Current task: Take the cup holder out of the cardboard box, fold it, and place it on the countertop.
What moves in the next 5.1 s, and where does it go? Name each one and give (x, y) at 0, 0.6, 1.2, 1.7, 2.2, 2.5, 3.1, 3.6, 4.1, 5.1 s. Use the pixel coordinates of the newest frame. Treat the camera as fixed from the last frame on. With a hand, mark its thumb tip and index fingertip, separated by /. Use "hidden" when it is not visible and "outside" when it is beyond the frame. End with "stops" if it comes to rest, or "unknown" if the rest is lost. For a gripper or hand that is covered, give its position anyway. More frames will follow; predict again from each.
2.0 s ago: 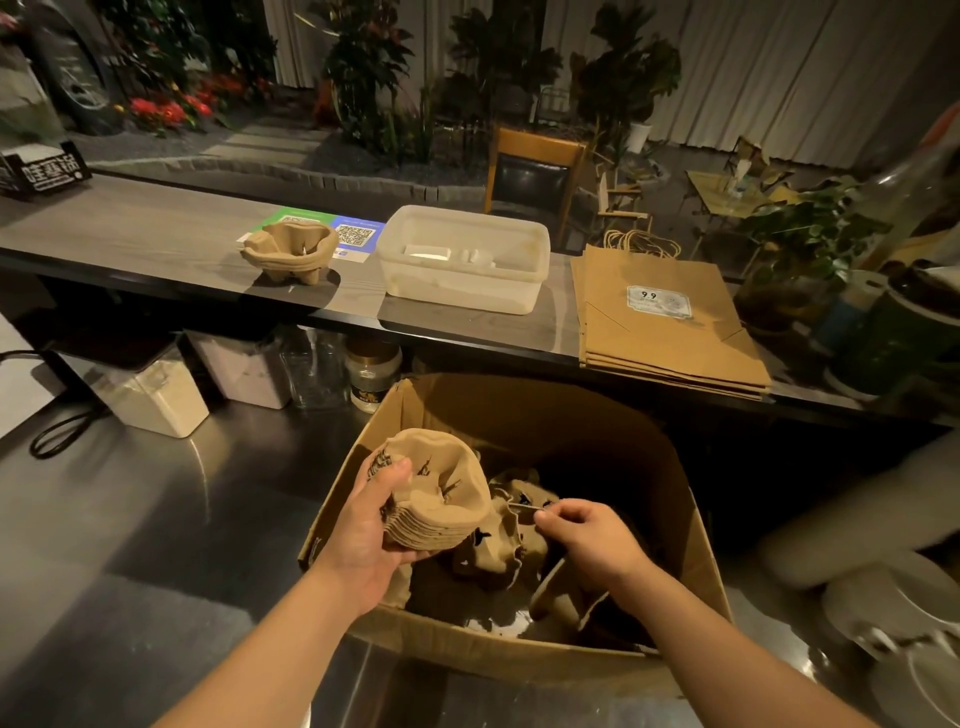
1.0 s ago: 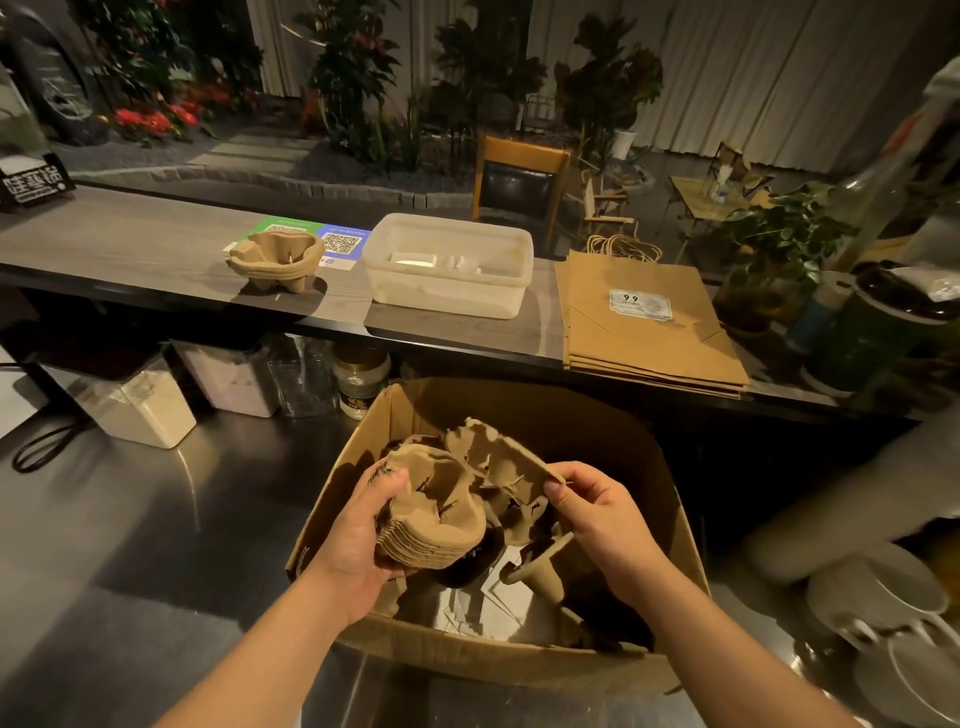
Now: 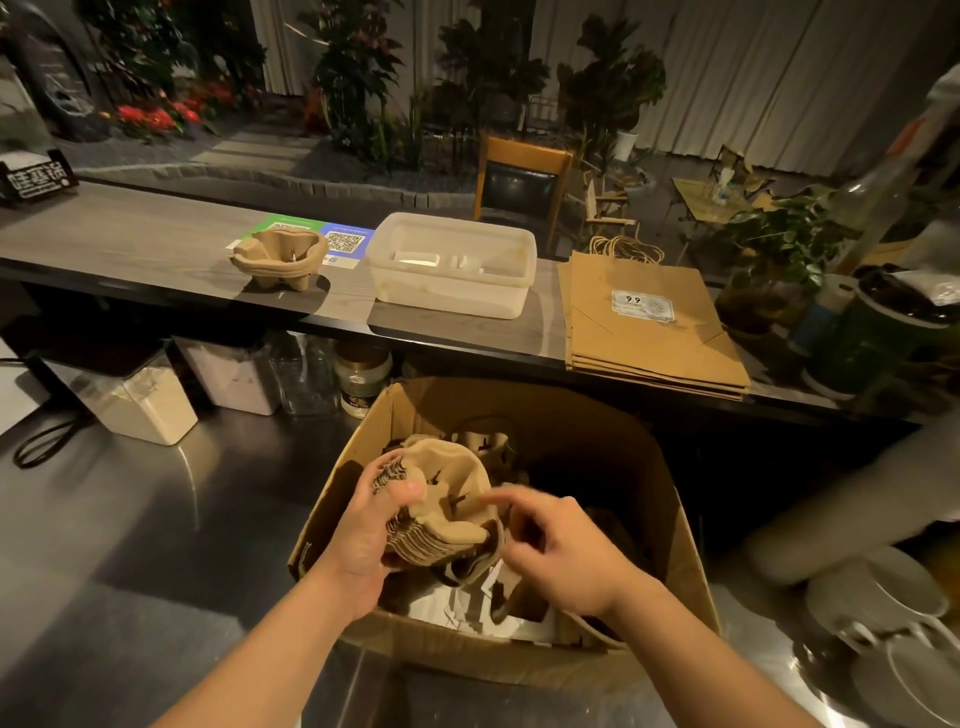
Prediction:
stack of brown pulp cup holders: (435, 504) (444, 502) (437, 539) (433, 541) (432, 539) (423, 525) (389, 463) (368, 462) (362, 461) (391, 514)
brown pulp cup holder: (521, 578) (542, 498) (482, 501) (466, 496) (457, 489) (438, 484) hidden hidden hidden hidden
brown pulp cup holder: hidden hidden hidden hidden hidden hidden (446, 540) (426, 526) (426, 515) (416, 499)
left hand: (426, 490)/(418, 453) (431, 484)/(424, 449) (441, 488)/(449, 463) (418, 463)/(442, 468) (414, 463)/(438, 464) (420, 478)/(441, 464) (374, 444)/(375, 414) (346, 446)/(351, 417) (321, 445)/(347, 422) (402, 468)/(413, 446)
right hand: (499, 540)/(470, 499) (587, 437)/(562, 456) (505, 476)/(489, 434) (494, 459)/(473, 446) (482, 458)/(459, 446) (428, 473)/(432, 423) (483, 430)/(488, 411) (406, 542)/(427, 496) (449, 513)/(478, 500) (411, 444)/(395, 428)

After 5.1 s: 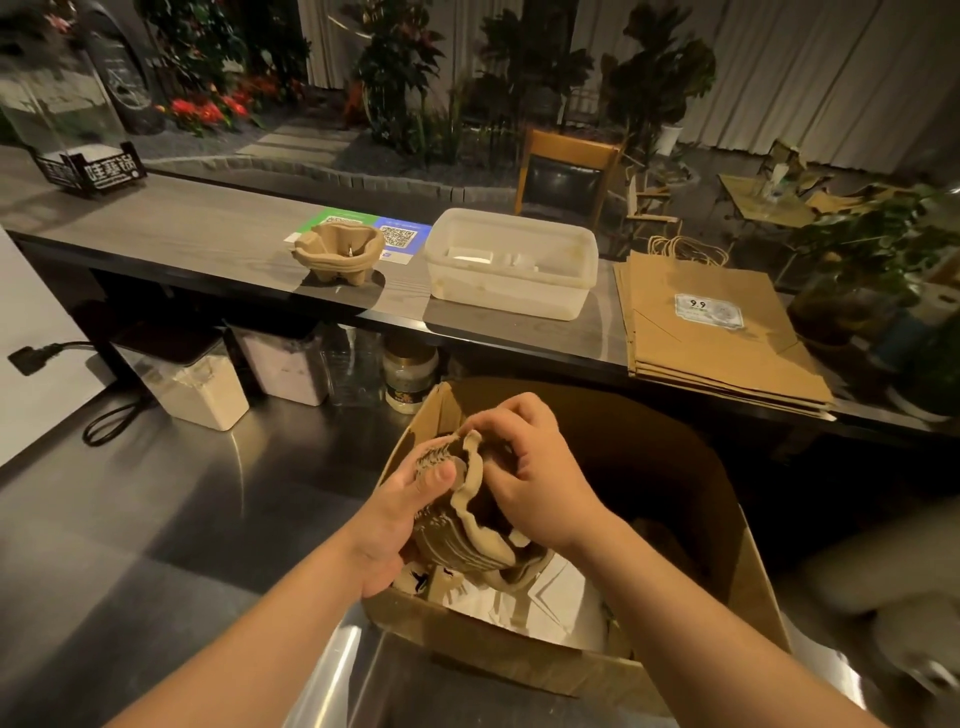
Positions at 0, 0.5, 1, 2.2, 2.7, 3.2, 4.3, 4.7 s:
stack of brown pulp cup holders: (450, 518) (435, 448) (418, 445) (444, 474) (470, 528) (465, 523) (477, 540) (475, 540)
brown pulp cup holder: (492, 510) (441, 431) hidden hidden hidden hidden hidden hidden
pair of brown pulp cup holders: (421, 564) (421, 564) (410, 554) (541, 507) (561, 438) (540, 456) (529, 455) (533, 447)
left hand: (467, 474)/(468, 448) (424, 430)/(422, 400) (398, 425)/(408, 404) (432, 449)/(429, 426) (472, 462)/(473, 480) (459, 465)/(462, 465) (480, 485)/(486, 476) (476, 485)/(482, 472)
right hand: (471, 447)/(456, 431) (560, 433)/(571, 418) (409, 594)/(420, 505) (567, 478)/(567, 475) (566, 470)/(573, 467) (566, 467)/(550, 490) (541, 493)/(539, 450) (544, 483)/(543, 438)

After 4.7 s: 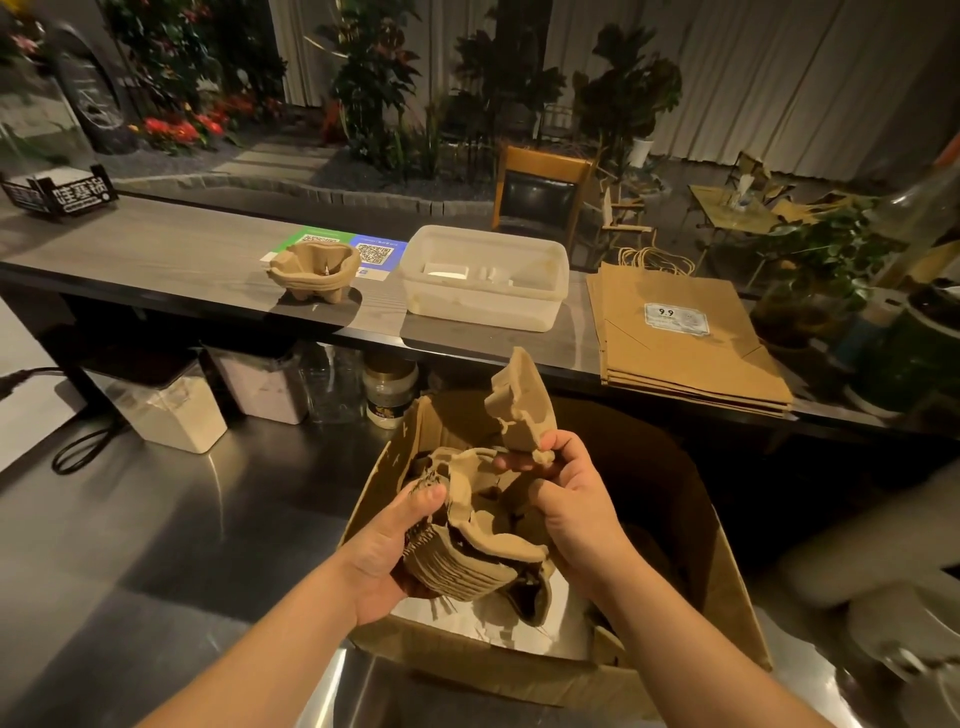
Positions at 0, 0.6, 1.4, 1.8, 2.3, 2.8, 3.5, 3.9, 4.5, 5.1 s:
stack of brown pulp cup holders: (456, 552) (449, 535) (440, 505) (446, 511) (451, 514) (446, 507) stops
pair of brown pulp cup holders: (507, 458) (506, 459) (465, 479) hidden hidden hidden hidden hidden hidden hidden
pair of brown pulp cup holders: hidden hidden (506, 461) (506, 461) (508, 473) (488, 469) (491, 471) (498, 473) (517, 489) (545, 523)
left hand: (454, 498)/(463, 484) (451, 499)/(456, 472) (444, 486)/(431, 465) (454, 479)/(426, 462) (443, 480)/(428, 468) (434, 471)/(423, 464) (436, 468)/(423, 463) (425, 470)/(425, 461) stops
right hand: (523, 492)/(520, 448) (528, 450)/(529, 436) (454, 513)/(432, 490) (526, 464)/(526, 450) (510, 489)/(520, 434) (487, 491)/(496, 434) (486, 511)/(473, 457) (497, 493)/(479, 472) (530, 477)/(518, 459) (585, 521)/(579, 504)

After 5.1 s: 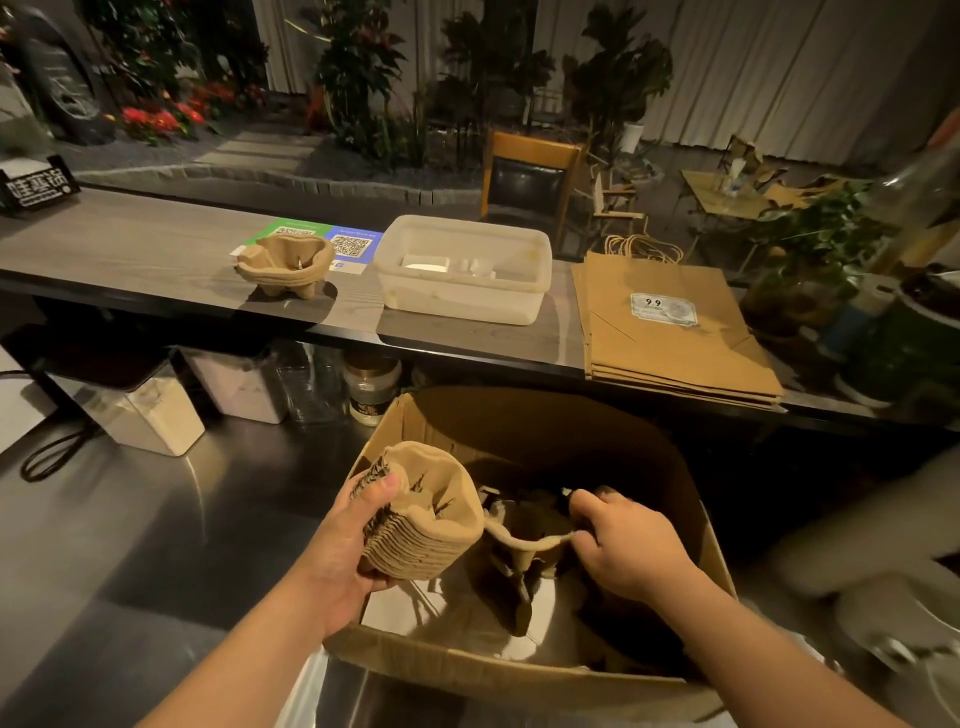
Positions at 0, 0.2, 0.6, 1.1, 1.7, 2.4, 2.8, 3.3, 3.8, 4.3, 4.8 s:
stack of brown pulp cup holders: (422, 510) (423, 514) (423, 517) (426, 520) (411, 542) (409, 532) (418, 527) (428, 511) (428, 512) (426, 512) (426, 534)
pair of brown pulp cup holders: (528, 525) (523, 530) (528, 542) (548, 527) (486, 472) (441, 493) (444, 492) hidden hidden hidden hidden
brown pulp cup holder: hidden hidden hidden hidden hidden (544, 525) (537, 525) (531, 524) (525, 534) (522, 516) (471, 489)
left hand: (396, 476)/(404, 465) (406, 473)/(406, 467) (405, 481)/(409, 470) (412, 477)/(409, 473) (420, 498)/(419, 478) (422, 495)/(414, 472) (422, 486)/(408, 469) (404, 476)/(404, 466) (407, 476)/(406, 465) (403, 478)/(406, 466) (417, 481)/(416, 477)
right hand: (570, 520)/(565, 503) (551, 511)/(560, 490) (544, 537)/(554, 525) (514, 554)/(516, 527) (470, 539)/(467, 519) (426, 532)/(429, 454) (474, 486)/(465, 451) (548, 552)/(569, 498) (564, 548)/(571, 501) (516, 501)/(535, 483) (500, 531)/(488, 515)

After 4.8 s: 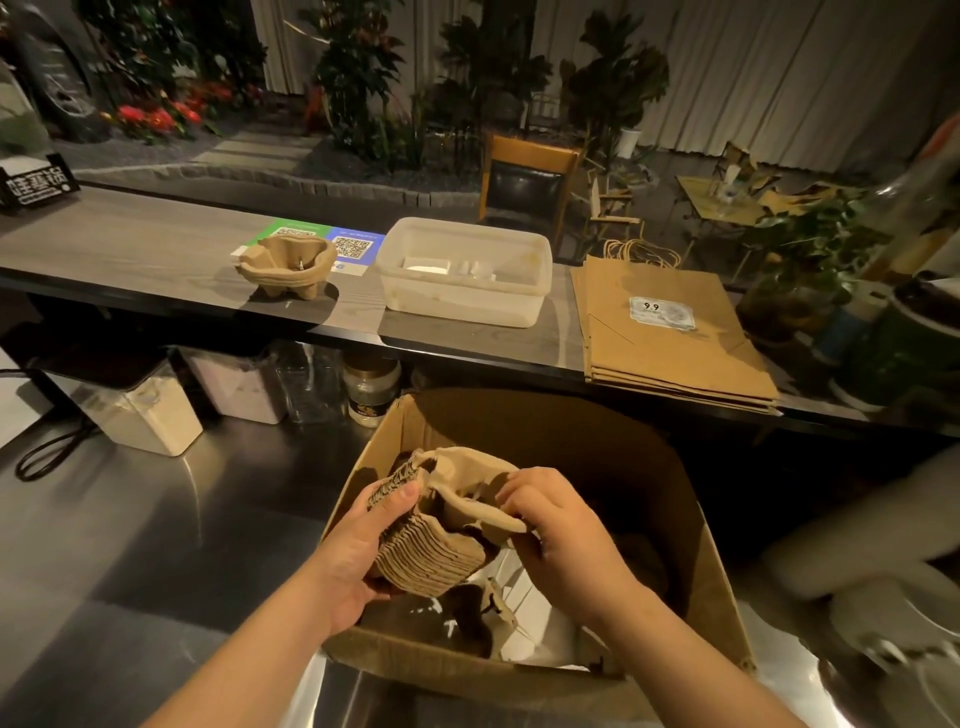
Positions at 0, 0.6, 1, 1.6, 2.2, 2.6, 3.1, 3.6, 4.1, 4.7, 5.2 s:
stack of brown pulp cup holders: (427, 534) (429, 527) (437, 522) (441, 526) (432, 536) (431, 555) (452, 541) (452, 540) (451, 539) (439, 542) (433, 536)
pair of brown pulp cup holders: (625, 572) (625, 572) (619, 568) (590, 526) (542, 505) (484, 534) (479, 522) hidden hidden hidden hidden
brown pulp cup holder: hidden hidden (608, 649) (608, 649) (608, 649) (608, 649) (608, 649) (601, 637) (580, 557) (547, 467) (487, 464)
left hand: (419, 481)/(417, 477) (431, 500)/(425, 479) (424, 494)/(425, 477) (424, 497)/(425, 481) (427, 496)/(426, 480) (435, 514)/(438, 487) (431, 506)/(432, 484) (435, 508)/(436, 488) (435, 510)/(434, 487) (431, 496)/(432, 488) (417, 491)/(425, 488)
right hand: (501, 531)/(489, 515) (469, 540)/(447, 516) (608, 633)/(615, 585) (573, 559)/(602, 499) (557, 475)/(537, 477) (471, 477)/(457, 453) (567, 575)/(592, 533) (613, 663)/(588, 600) (588, 508)/(590, 493) (535, 517)/(536, 454) (486, 515)/(480, 444)

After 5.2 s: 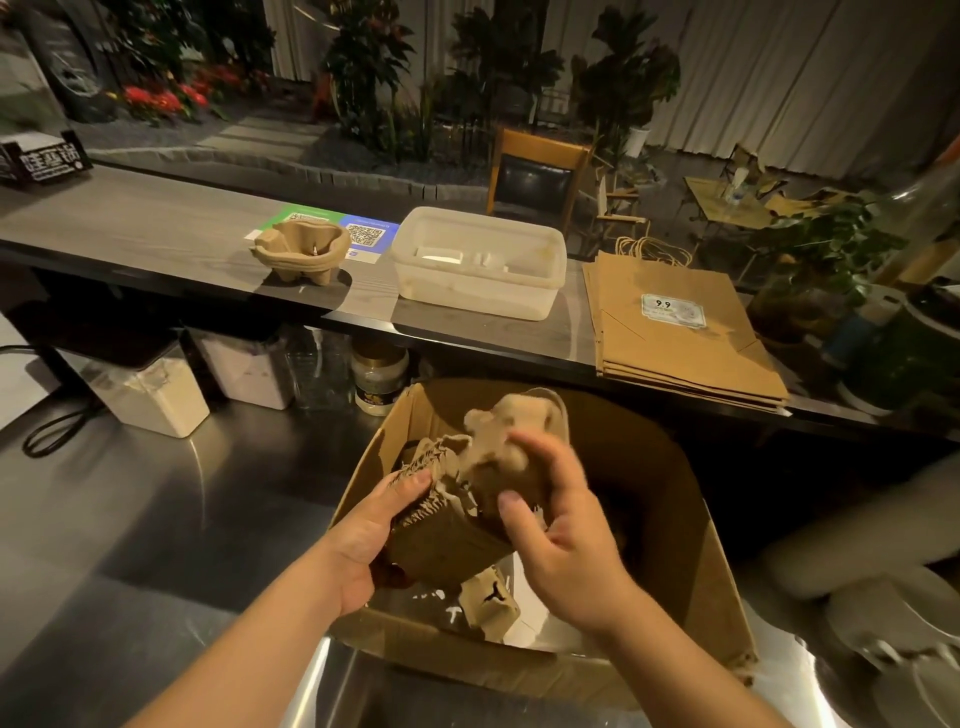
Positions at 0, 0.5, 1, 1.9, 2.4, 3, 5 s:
stack of brown pulp cup holders: (442, 522) (446, 521) (441, 523) (438, 486) (439, 490) (446, 526) (460, 498)
brown pulp cup holder: (514, 446) (527, 484) (498, 495) (460, 459) hidden hidden hidden
brown pulp cup holder: (489, 602) (489, 602) (489, 602) (480, 590) (578, 517) (511, 497) (486, 477)
left hand: (430, 477)/(434, 475) (444, 488)/(434, 468) (444, 504)/(437, 462) (410, 470)/(415, 444) (411, 470)/(418, 446) (442, 494)/(439, 468) (429, 473)/(435, 458)
right hand: (500, 501)/(497, 431) (544, 455)/(537, 437) (496, 465)/(492, 426) (455, 602)/(484, 560) (584, 484)/(578, 480) (493, 496)/(473, 481) (588, 502)/(595, 488)

